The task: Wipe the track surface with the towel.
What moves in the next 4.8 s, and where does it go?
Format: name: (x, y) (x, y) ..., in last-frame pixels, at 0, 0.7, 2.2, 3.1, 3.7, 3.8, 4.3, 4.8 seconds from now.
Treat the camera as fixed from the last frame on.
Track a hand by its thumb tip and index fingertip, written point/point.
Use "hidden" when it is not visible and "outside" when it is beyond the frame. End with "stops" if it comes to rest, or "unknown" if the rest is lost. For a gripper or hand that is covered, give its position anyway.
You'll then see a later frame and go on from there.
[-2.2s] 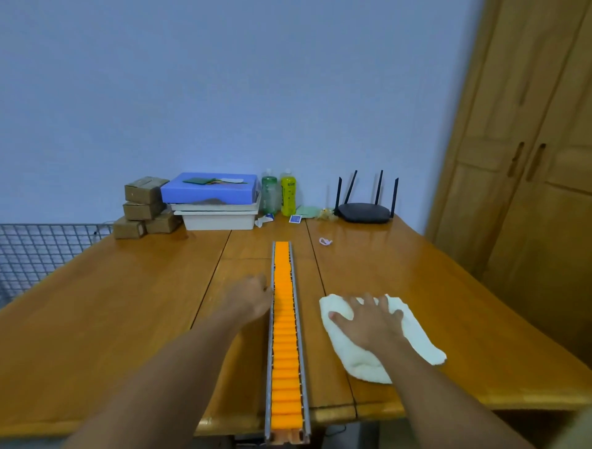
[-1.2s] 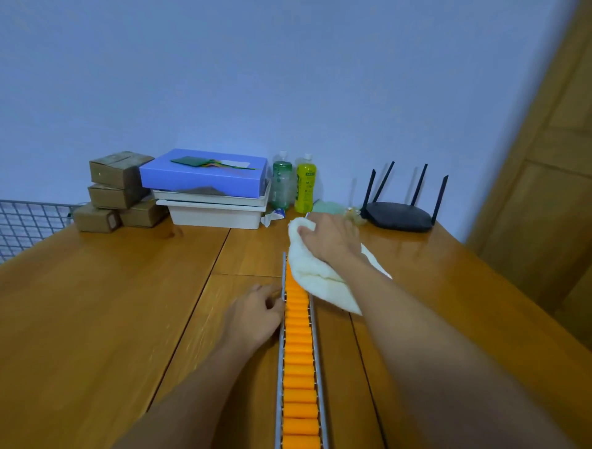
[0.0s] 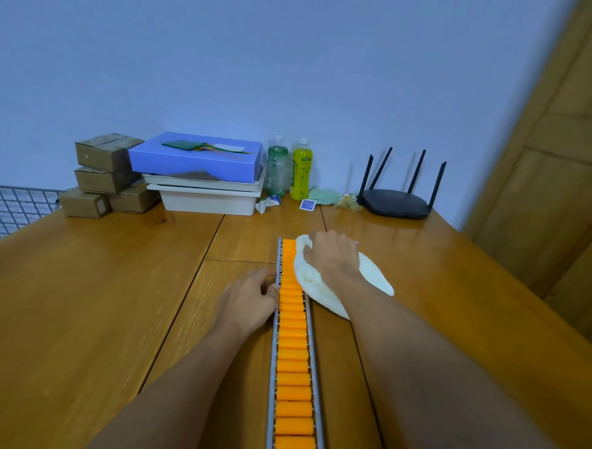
white towel: (337, 276) (322, 305) (413, 377) (340, 415) outside outside outside outside
left hand: (277, 281)/(278, 267) (279, 286)/(281, 287) (278, 297)/(281, 283) (272, 351)/(282, 360) (273, 352)/(274, 334) (272, 354)/(273, 333) (272, 422)/(275, 390) (262, 441)/outside
right hand: (310, 243)/(316, 244) (290, 244)/(298, 246) (355, 275)/(363, 275) (288, 314)/(292, 304) (333, 335)/(335, 338) (345, 341)/(351, 348) (356, 359)/(361, 369) (286, 405)/(297, 381)

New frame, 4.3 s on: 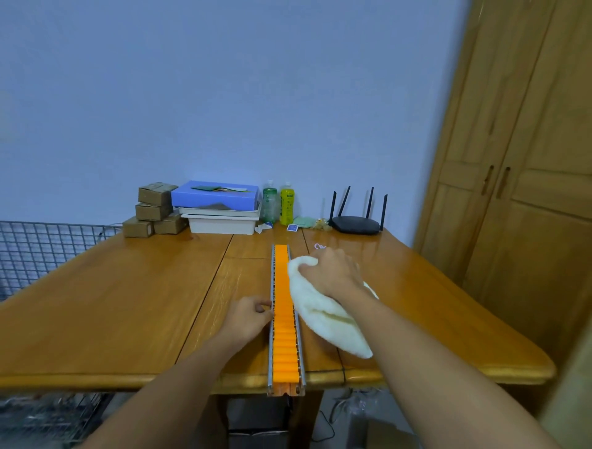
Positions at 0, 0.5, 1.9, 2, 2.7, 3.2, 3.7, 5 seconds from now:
white towel: (331, 305) (311, 331) (318, 385) (320, 386) (349, 392) (378, 386) (377, 329) (341, 282)
left hand: (272, 309)/(273, 301) (268, 316)/(275, 324) (270, 352)/(268, 368) (273, 353)/(274, 364) (273, 346)/(270, 332) (270, 346)/(272, 338) (266, 307)/(269, 314) (266, 265)/(269, 270)
right hand: (307, 264)/(311, 271) (278, 296)/(284, 292) (278, 333)/(286, 333) (280, 335)/(287, 333) (308, 343)/(319, 346) (335, 334)/(351, 339) (339, 281)/(352, 290) (314, 250)/(321, 252)

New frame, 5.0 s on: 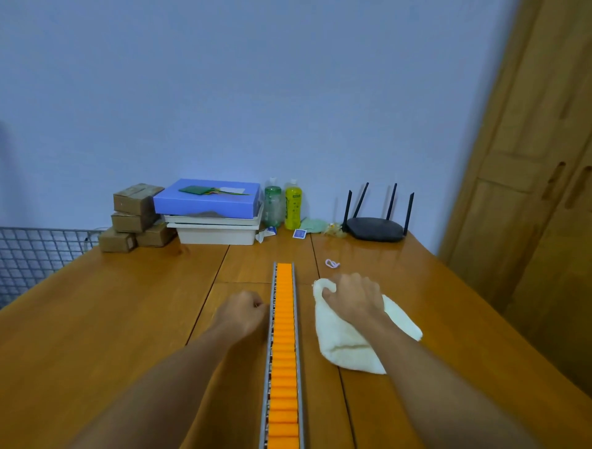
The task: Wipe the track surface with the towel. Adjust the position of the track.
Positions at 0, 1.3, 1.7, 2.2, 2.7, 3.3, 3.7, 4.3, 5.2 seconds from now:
orange roller track: (284, 344) (284, 344) (283, 331) (282, 333) (282, 335) (281, 344) (280, 352) stops
left hand: (262, 304)/(266, 309) (266, 286)/(269, 291) (293, 264)/(289, 262) (300, 267)/(293, 262) (297, 274)/(292, 273) (301, 291)/(291, 282) (303, 305)/(293, 294) (307, 330)/(296, 318) (307, 377)/(295, 355)
right hand: (325, 284)/(334, 283) (320, 267)/(325, 268) (323, 267)/(326, 276) (327, 270)/(330, 278) (328, 277)/(332, 287) (334, 294)/(337, 304) (341, 307)/(346, 320) (350, 327)/(354, 337) (344, 364)/(348, 365)

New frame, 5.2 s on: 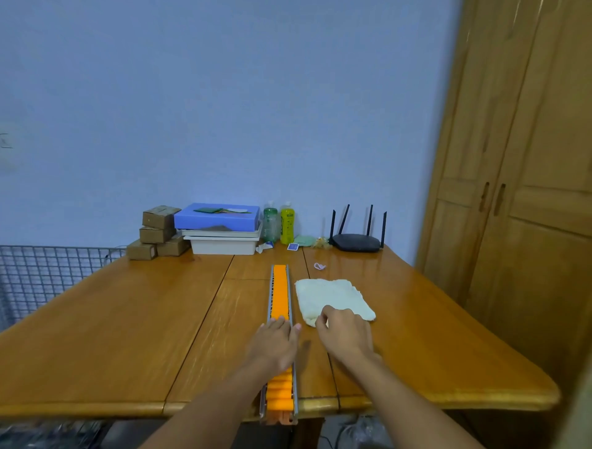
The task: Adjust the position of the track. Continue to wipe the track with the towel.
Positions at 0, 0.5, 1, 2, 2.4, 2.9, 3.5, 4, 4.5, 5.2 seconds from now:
white towel: (332, 300) (332, 300) (332, 300) (332, 300) (332, 300) (332, 300) (332, 300) (332, 301) (333, 298) (296, 269)
left hand: (297, 324)/(289, 317) (299, 350)/(291, 347) (302, 383)/(293, 373) (299, 438)/(289, 397) (288, 379)/(276, 354) (286, 294)/(274, 297) (277, 275)/(269, 277) (273, 278)/(270, 286) (271, 278)/(272, 278) (270, 279)/(273, 281)
right hand: (322, 309)/(326, 315) (324, 324)/(327, 330) (319, 338)/(322, 341) (318, 359)/(321, 365) (320, 333)/(322, 339) (320, 288)/(324, 285) (305, 285)/(316, 275) (303, 287)/(314, 275) (307, 276)/(314, 274) (275, 250)/(279, 252)

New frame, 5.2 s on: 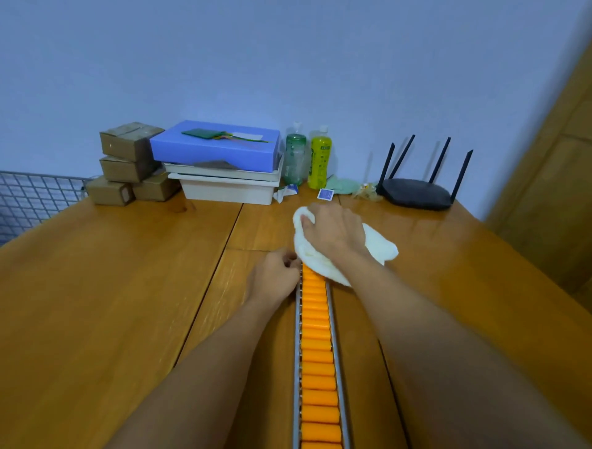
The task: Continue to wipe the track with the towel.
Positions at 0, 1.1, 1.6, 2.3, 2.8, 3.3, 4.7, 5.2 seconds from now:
white towel: (340, 246) (354, 262) (388, 272) (345, 294) (362, 296) (402, 305) (394, 374) (441, 437)
left hand: (297, 259)/(302, 262) (297, 258)/(302, 261) (298, 258)/(303, 261) (292, 269)/(299, 277) (297, 258)/(300, 258) (299, 268)/(304, 274) (294, 332)/(298, 343) (293, 383)/(296, 394)
right hand: (307, 213)/(313, 213) (326, 232)/(329, 233) (356, 231)/(357, 241) (306, 259)/(313, 256) (324, 263)/(327, 260) (357, 259)/(360, 256) (346, 326)/(349, 321) (375, 357)/(376, 347)

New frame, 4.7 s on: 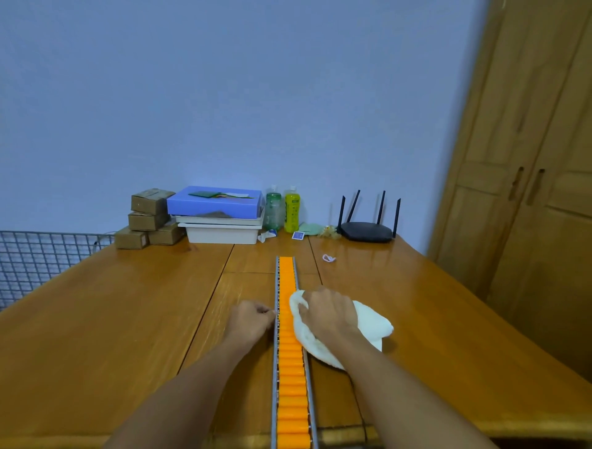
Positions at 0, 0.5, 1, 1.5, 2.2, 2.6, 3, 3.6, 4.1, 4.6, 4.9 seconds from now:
white towel: (337, 329) (352, 338) (320, 374) (348, 379) (352, 420) outside (368, 447) (392, 443) (396, 405) (378, 348) (366, 315)
left hand: (273, 311)/(276, 318) (273, 333)/(275, 340) (271, 347)/(273, 369) (274, 350)/(276, 362) (272, 402)/(274, 419) (272, 411)/(269, 436) (276, 406)/(275, 413) (267, 404)/(271, 411) (260, 364)/(268, 370) (272, 313)/(271, 325) (269, 284)/(269, 295)
right hand: (305, 300)/(308, 301) (314, 297)/(318, 298) (279, 332)/(286, 332) (309, 344)/(312, 343) (304, 371)/(306, 369) (285, 404)/(299, 391) (310, 405)/(324, 395) (333, 400)/(344, 395) (341, 361)/(355, 367) (330, 309)/(340, 316) (328, 281)/(334, 286)

